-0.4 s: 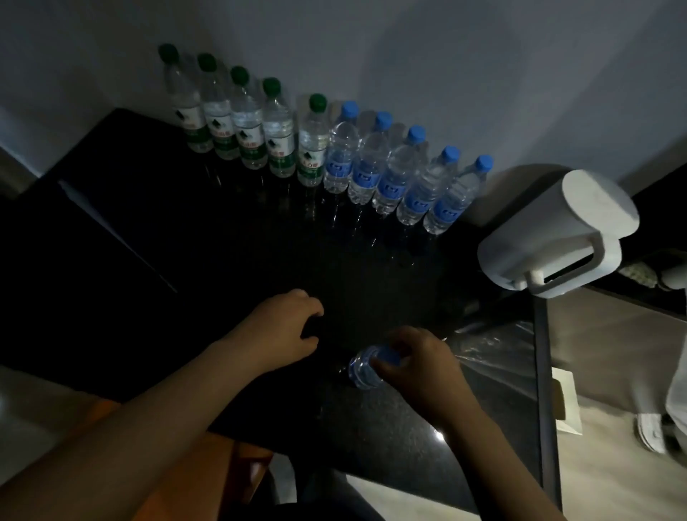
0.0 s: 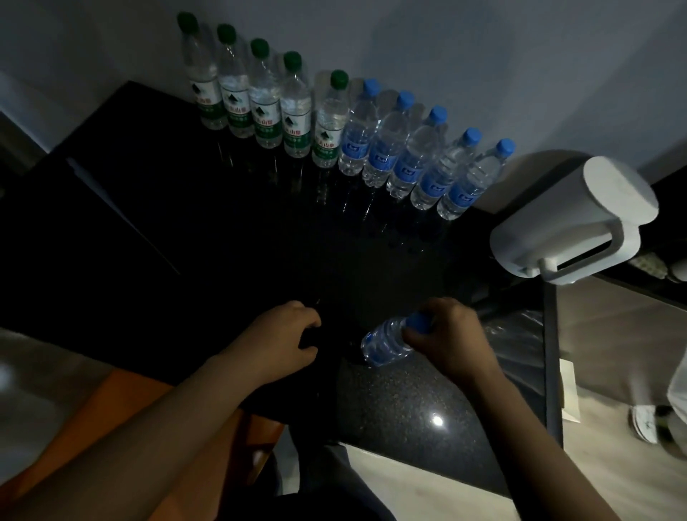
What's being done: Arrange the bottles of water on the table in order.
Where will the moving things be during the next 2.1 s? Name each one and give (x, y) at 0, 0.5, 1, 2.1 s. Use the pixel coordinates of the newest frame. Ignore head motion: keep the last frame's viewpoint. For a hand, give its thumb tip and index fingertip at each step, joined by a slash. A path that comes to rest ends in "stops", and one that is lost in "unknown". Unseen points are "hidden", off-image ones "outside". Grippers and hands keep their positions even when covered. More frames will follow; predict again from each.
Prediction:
blue-capped water bottle: (392, 339) (444, 273) (488, 226) (497, 198)
left hand: (322, 346)/(327, 319) (345, 319)/(348, 294) (385, 289)/(386, 269) (396, 260)/(395, 243)
right hand: (405, 329)/(412, 318) (457, 251)/(473, 245) (498, 205)/(511, 202) (506, 177)/(519, 175)

